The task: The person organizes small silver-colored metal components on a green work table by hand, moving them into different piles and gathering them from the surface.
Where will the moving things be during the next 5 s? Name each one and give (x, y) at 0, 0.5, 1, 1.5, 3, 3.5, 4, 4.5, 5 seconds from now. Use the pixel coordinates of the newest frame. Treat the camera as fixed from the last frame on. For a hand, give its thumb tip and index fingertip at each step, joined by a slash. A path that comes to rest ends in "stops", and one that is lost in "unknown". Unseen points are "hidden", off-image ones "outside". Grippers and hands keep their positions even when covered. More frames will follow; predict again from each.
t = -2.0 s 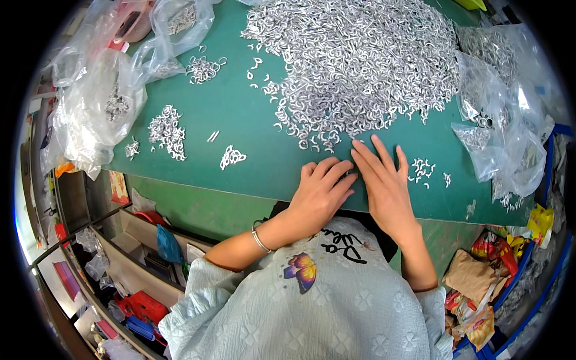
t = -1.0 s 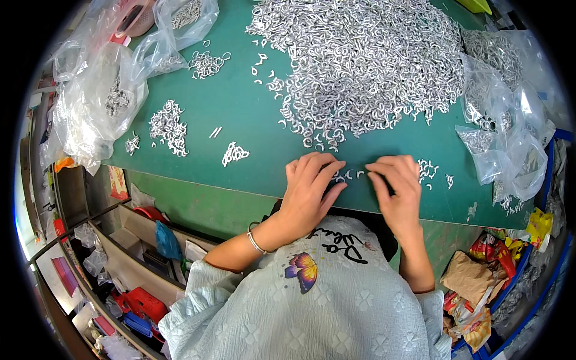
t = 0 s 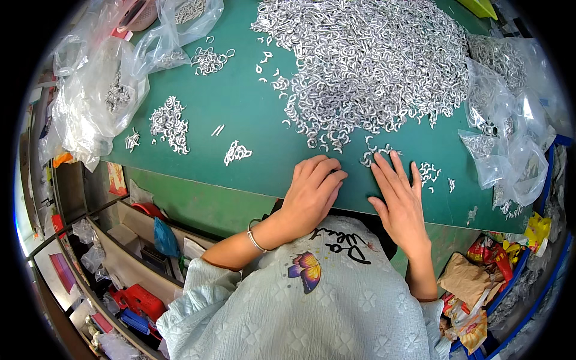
left hand: (337, 186)/(344, 175) (356, 171)/(362, 157) (346, 187)/(353, 176) (351, 196)/(359, 180) (341, 174)/(351, 156) (357, 199)/(367, 180) (341, 192)/(345, 179) (340, 190)/(344, 180) (325, 180)/(326, 171)
right hand: (373, 198)/(374, 167) (373, 192)/(375, 167) (372, 188)/(375, 162) (381, 188)/(386, 162) (380, 189)/(377, 164) (378, 190)/(372, 161) (368, 206)/(354, 179) (364, 191)/(356, 170) (388, 177)/(394, 150)

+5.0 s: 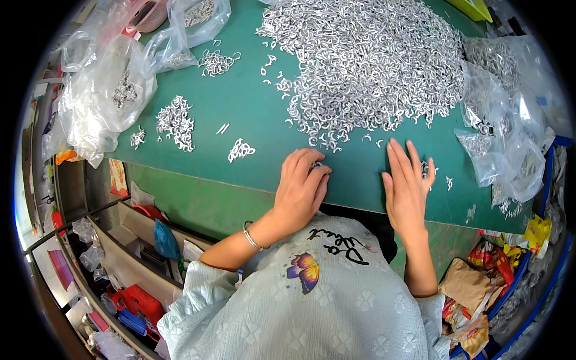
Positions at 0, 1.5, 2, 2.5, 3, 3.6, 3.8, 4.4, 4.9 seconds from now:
small bunch of oval metal links: (240, 150) (240, 150) (240, 150) (240, 150) (240, 150) (245, 149) (253, 151) (250, 154) (250, 155)
handful of C-shaped metal pieces: (317, 166) hidden (278, 157) (291, 165) (290, 167) (287, 177) (274, 165) (239, 131) (216, 109)
left hand: (325, 180)/(326, 170) (337, 191)/(340, 176) (327, 186)/(320, 167) (297, 174)/(289, 146) (300, 185)/(284, 149) (263, 158)/(258, 140) (262, 164)/(261, 148) (263, 163)/(258, 155) (266, 164)/(262, 155)
right hand: (386, 176)/(391, 150) (365, 179)/(349, 151) (351, 184)/(347, 159) (347, 196)/(345, 178) (317, 183)/(316, 163) (298, 196)/(281, 160) (285, 186)/(271, 151) (253, 130)/(240, 111) (214, 108)/(201, 100)

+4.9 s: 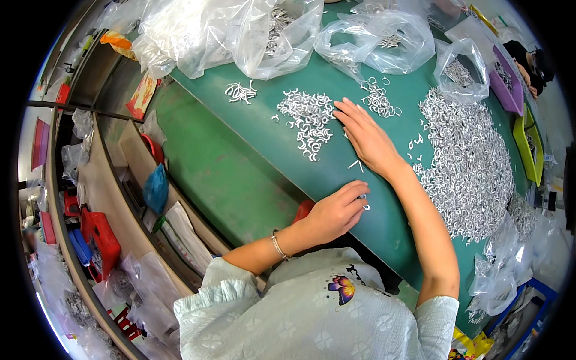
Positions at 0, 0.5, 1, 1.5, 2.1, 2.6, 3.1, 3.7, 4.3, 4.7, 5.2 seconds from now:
pair of straight metal pins: (356, 165) (356, 165) (357, 164) (375, 150) (380, 153) stops
small bunch of oval metal links: (364, 202) (364, 202) (364, 202) (361, 195) (359, 184) (353, 183) stops
handful of C-shaped metal pieces: (347, 134) (348, 122) (338, 109) hidden hidden hidden hidden hidden hidden hidden hidden
left hand: (359, 210)/(365, 204) (360, 212)/(365, 204) (361, 212)/(365, 203) (360, 210)/(365, 202) (352, 185)/(361, 179) (402, 214)/(421, 205) (402, 240)/(417, 231) (404, 228)/(419, 222) (403, 245)/(416, 236) (402, 254)/(414, 246) (402, 253)/(420, 236)
right hand: (345, 131)/(337, 113) (367, 141)/(367, 133) (361, 167)/(363, 157) (376, 154)/(379, 151) (402, 229)/(405, 220) (433, 227)/(437, 220) (420, 250)/(430, 238) (425, 261)/(432, 252) (412, 258)/(420, 247) (420, 250)/(425, 244) (416, 252)/(422, 246)

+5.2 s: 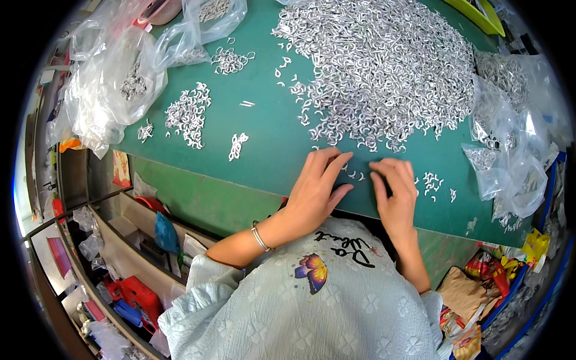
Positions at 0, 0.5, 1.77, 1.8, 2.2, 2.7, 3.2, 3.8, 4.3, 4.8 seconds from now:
handful of C-shaped metal pieces: (350, 174) (348, 178) (351, 184) (351, 185) (350, 180) (348, 176) (361, 178) (351, 180) (351, 183) (346, 178)
left hand: (348, 186)/(353, 157) (347, 192)/(359, 180) (349, 193)/(357, 172) (350, 194)/(359, 173) (351, 191)/(357, 173) (347, 192)/(355, 179) (353, 193)/(361, 166) (350, 197)/(355, 185) (349, 195)/(357, 172) (357, 205)/(372, 191)
right hand: (369, 177)/(371, 167) (372, 166)/(377, 156) (363, 182)/(364, 174) (369, 177)/(370, 169) (366, 177)/(365, 165) (376, 188)/(367, 168) (381, 198)/(375, 176) (378, 197)/(377, 178) (382, 196)/(383, 177) (388, 172)/(384, 147)

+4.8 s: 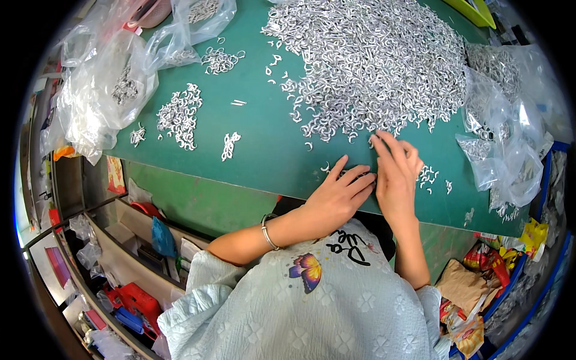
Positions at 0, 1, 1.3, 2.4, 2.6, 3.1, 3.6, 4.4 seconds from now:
handful of C-shaped metal pieces: (340, 174) (338, 172) (337, 171) (294, 179) (266, 169) (249, 164) (241, 165) (232, 149)
left hand: (353, 200)/(367, 186) (351, 194)/(362, 176) (350, 201)/(366, 186) (305, 186)/(303, 169) (286, 179)/(281, 165) (255, 162)/(250, 145) (244, 161)/(245, 144) (241, 162)/(241, 151)
right hand: (382, 166)/(378, 141) (379, 194)/(377, 174) (387, 199)/(393, 175) (317, 210)/(313, 163) (298, 203)/(289, 157) (280, 187)/(267, 147) (267, 172)/(268, 159) (272, 154)/(267, 130)

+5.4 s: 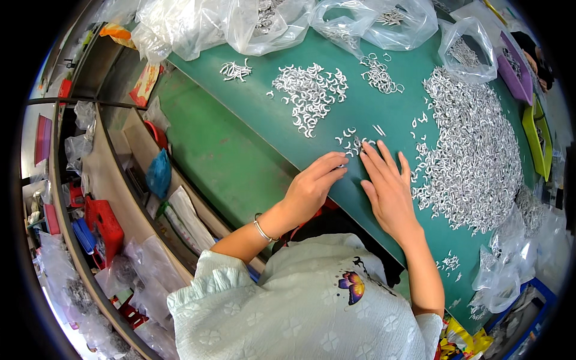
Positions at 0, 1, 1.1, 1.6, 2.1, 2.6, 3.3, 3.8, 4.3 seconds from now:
handful of C-shaped metal pieces: (355, 144) (354, 146) (354, 146) (354, 146) (354, 146) (354, 146) (354, 146) (354, 146) (334, 123)
right hand: (362, 186)/(361, 157) (365, 167)/(371, 149) (365, 167)/(373, 147) (361, 152)/(366, 137) (349, 134)/(351, 132) (378, 144)/(381, 135) (520, 78)/(517, 73) (388, 179)/(390, 152) (343, 132)/(345, 115)

